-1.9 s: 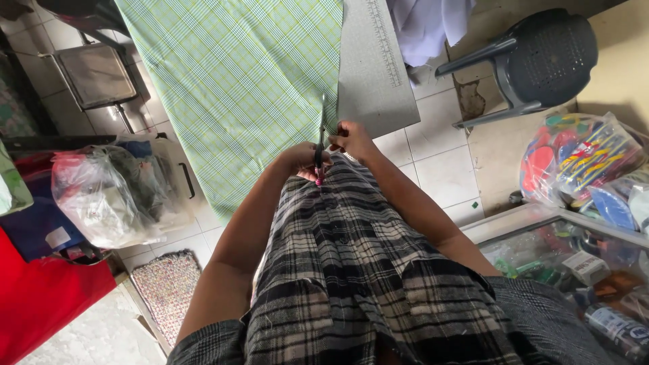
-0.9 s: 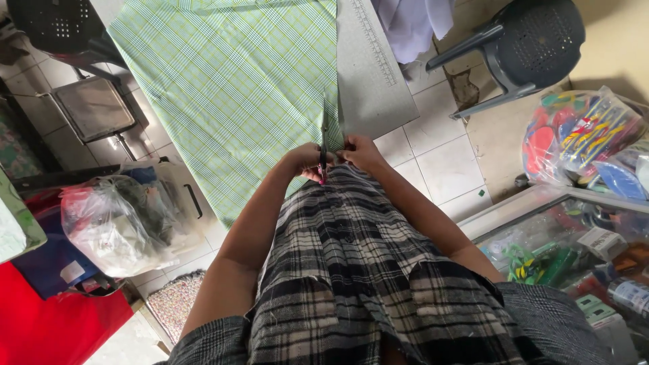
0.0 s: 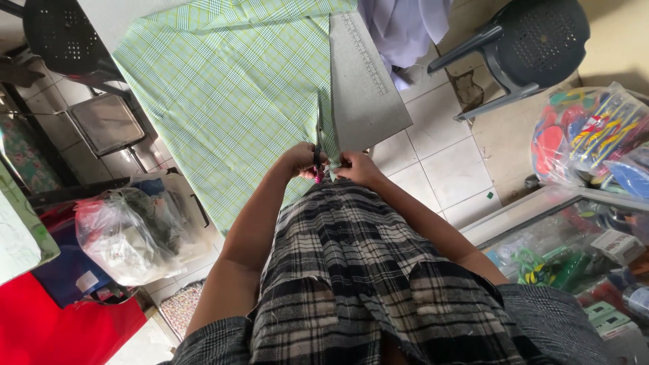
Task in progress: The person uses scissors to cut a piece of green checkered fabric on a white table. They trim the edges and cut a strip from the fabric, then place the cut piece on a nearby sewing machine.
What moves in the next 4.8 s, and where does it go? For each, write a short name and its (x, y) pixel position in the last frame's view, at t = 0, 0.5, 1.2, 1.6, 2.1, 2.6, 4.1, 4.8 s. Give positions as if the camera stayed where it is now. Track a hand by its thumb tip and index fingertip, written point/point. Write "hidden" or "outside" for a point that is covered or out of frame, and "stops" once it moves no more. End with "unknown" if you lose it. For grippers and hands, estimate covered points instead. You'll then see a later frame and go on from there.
scissors with black and pink handles: (318, 142) (319, 133) (320, 116) (319, 108) (319, 98) (318, 93) (302, 140) (301, 140)
green checkered fabric: (235, 99) (236, 95) (238, 92) (237, 87) (236, 85) (233, 89) (230, 101) (232, 98)
left hand: (329, 164)/(324, 162) (329, 158)/(324, 155) (329, 141)/(326, 139) (326, 134)/(323, 133) (326, 126)/(323, 124) (324, 121)/(321, 118) (308, 169)/(302, 168) (306, 168)/(302, 166)
right hand: (332, 172)/(342, 170) (338, 181)/(349, 176) (344, 184)/(355, 179) (347, 182)/(357, 179) (353, 183)/(361, 179) (354, 188)/(360, 183) (320, 162)/(310, 136) (321, 176)/(308, 147)

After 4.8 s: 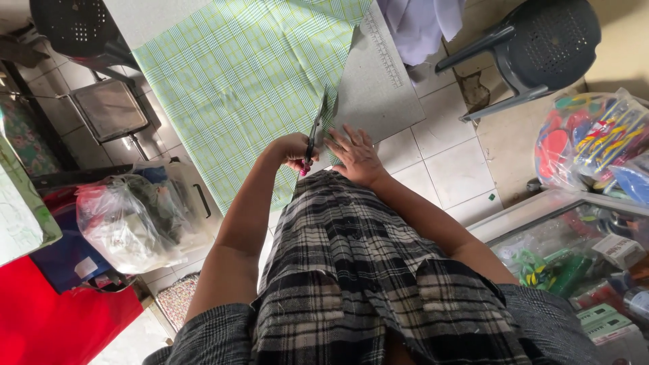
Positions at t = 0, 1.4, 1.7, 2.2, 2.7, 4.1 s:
scissors with black and pink handles: (315, 132) (320, 108) (318, 126) (319, 123) (320, 113) (327, 84)
green checkered fabric: (248, 86) (251, 75) (251, 75) (254, 74) (255, 69) (257, 65)
left hand: (319, 161)/(315, 159) (325, 136)/(320, 134) (321, 157)/(316, 152) (322, 153)/(319, 148) (323, 143)/(317, 138) (328, 113)/(322, 112)
right hand: (334, 169)/(322, 140) (343, 170)/(323, 145) (335, 161)/(323, 141) (326, 159)/(325, 138) (327, 161)/(321, 135) (330, 153)/(321, 142)

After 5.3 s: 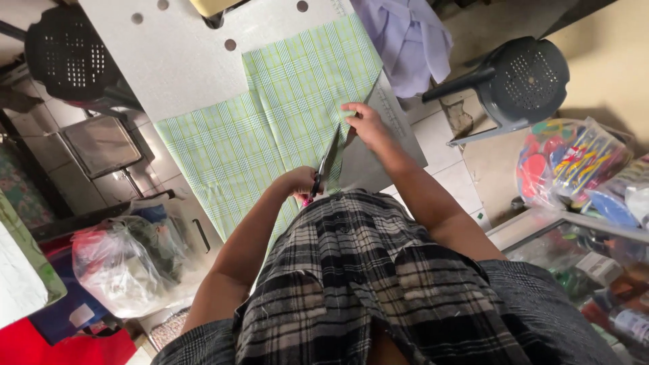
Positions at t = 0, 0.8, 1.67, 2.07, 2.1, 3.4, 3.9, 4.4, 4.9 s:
scissors with black and pink handles: (323, 169) (330, 151) (329, 155) (334, 133) (334, 132) (336, 115) stops
green checkered fabric: (272, 124) (271, 121) (269, 124) (269, 116) (269, 115) (266, 101) stops
left hand: (325, 194)/(320, 187) (337, 178)/(328, 172) (334, 177)/(326, 170) (335, 155)/(332, 145) (334, 155)/(332, 146) (337, 140)/(333, 128) (338, 136)/(331, 126) (336, 143)/(330, 134) (335, 138)/(328, 129)
right hand: (347, 122)/(342, 107) (350, 117)/(353, 86) (358, 94)/(359, 68) (363, 78)/(358, 44) (363, 77)/(358, 41) (362, 58)/(358, 12) (355, 69)/(354, 18) (365, 49)/(370, 22) (366, 61)/(372, 17)

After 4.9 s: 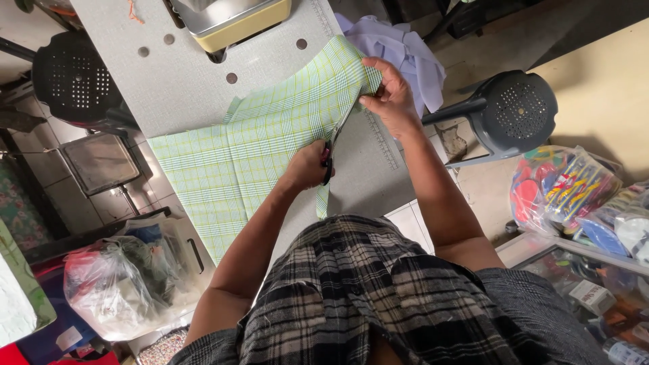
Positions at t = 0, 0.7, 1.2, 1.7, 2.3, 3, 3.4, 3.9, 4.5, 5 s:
scissors with black and pink handles: (332, 148) (332, 148) (335, 144) (336, 139) (336, 144) (335, 151) (337, 158) (340, 162) (347, 162) (352, 161)
green checkered fabric: (262, 142) (260, 145) (262, 145) (261, 144) (261, 149) (258, 160) (259, 165) (262, 164) stops
left hand: (330, 170)/(323, 162) (328, 171)/(325, 164) (329, 167)/(324, 160) (333, 165)/(326, 156) (327, 172)/(325, 162) (327, 171)/(324, 161) (317, 178)/(324, 173) (321, 181)/(329, 175) (332, 183)/(334, 174) (337, 186)/(341, 173)
right hand: (360, 102)/(366, 64) (368, 92)/(373, 64) (368, 103)/(372, 68) (362, 109)/(371, 71) (372, 115)/(370, 80) (383, 115)/(380, 89) (400, 122)/(386, 97) (394, 134)/(374, 119) (393, 140)/(372, 122) (390, 149)/(369, 127)

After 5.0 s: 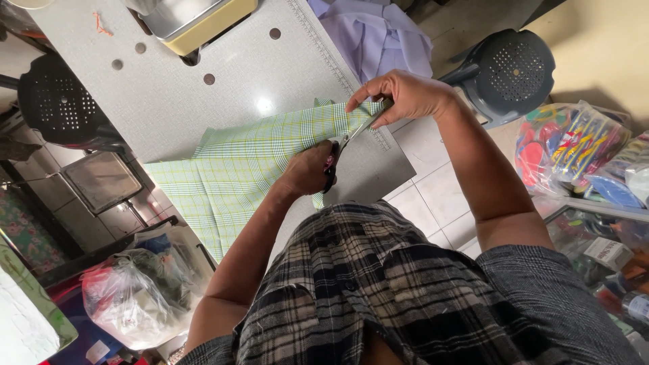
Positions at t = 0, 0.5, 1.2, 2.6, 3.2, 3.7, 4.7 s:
scissors with black and pink handles: (340, 148) (340, 149) (255, 207) (265, 157) (249, 137) (249, 169) (241, 181)
green checkered fabric: (248, 166) (246, 169) (251, 147) (220, 126) (211, 124) (220, 140) (235, 161)
left hand: (327, 175)/(330, 162) (335, 174)/(331, 162) (263, 215)/(246, 194) (267, 183)/(252, 160) (262, 159)/(238, 141) (259, 193)/(237, 174) (271, 200)/(242, 190)
right hand: (373, 130)/(349, 111) (370, 137)/(352, 115) (354, 69)/(340, 61) (303, 131)/(292, 98) (294, 174)/(280, 157) (296, 140)/(301, 125) (292, 160)/(300, 154)

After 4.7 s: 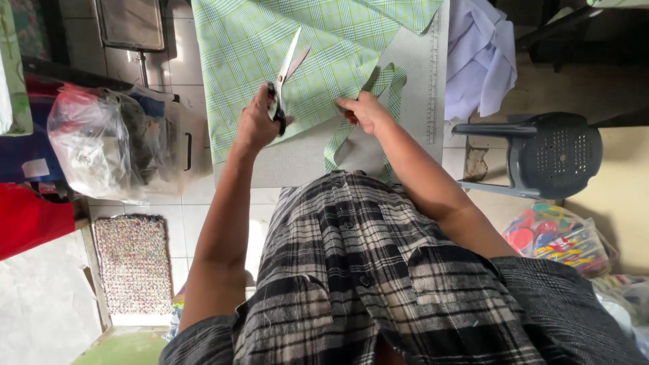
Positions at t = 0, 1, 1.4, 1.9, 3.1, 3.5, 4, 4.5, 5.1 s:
scissors with black and pink handles: (280, 84) (315, 154) (313, 157) (319, 149) (318, 148) (317, 152) (319, 146) (320, 144) (324, 138)
green checkered fabric: (284, 63) (291, 77) (293, 76) (291, 80) (289, 87) (288, 85) (287, 80) (290, 79) (293, 77)
left hand: (295, 121)/(275, 94) (319, 184)/(308, 174) (312, 188)/(304, 179) (322, 182)/(308, 171) (319, 183)/(308, 172) (311, 182)/(308, 174) (311, 176)/(307, 172) (312, 175)/(306, 167) (311, 168)/(308, 164)
right hand: (335, 99)/(344, 100) (336, 115)/(346, 106) (337, 118)/(344, 104) (335, 127)/(340, 112) (335, 126)/(345, 103) (337, 131)/(345, 108) (340, 132)/(347, 106) (346, 124)/(354, 104) (341, 131)/(351, 106)

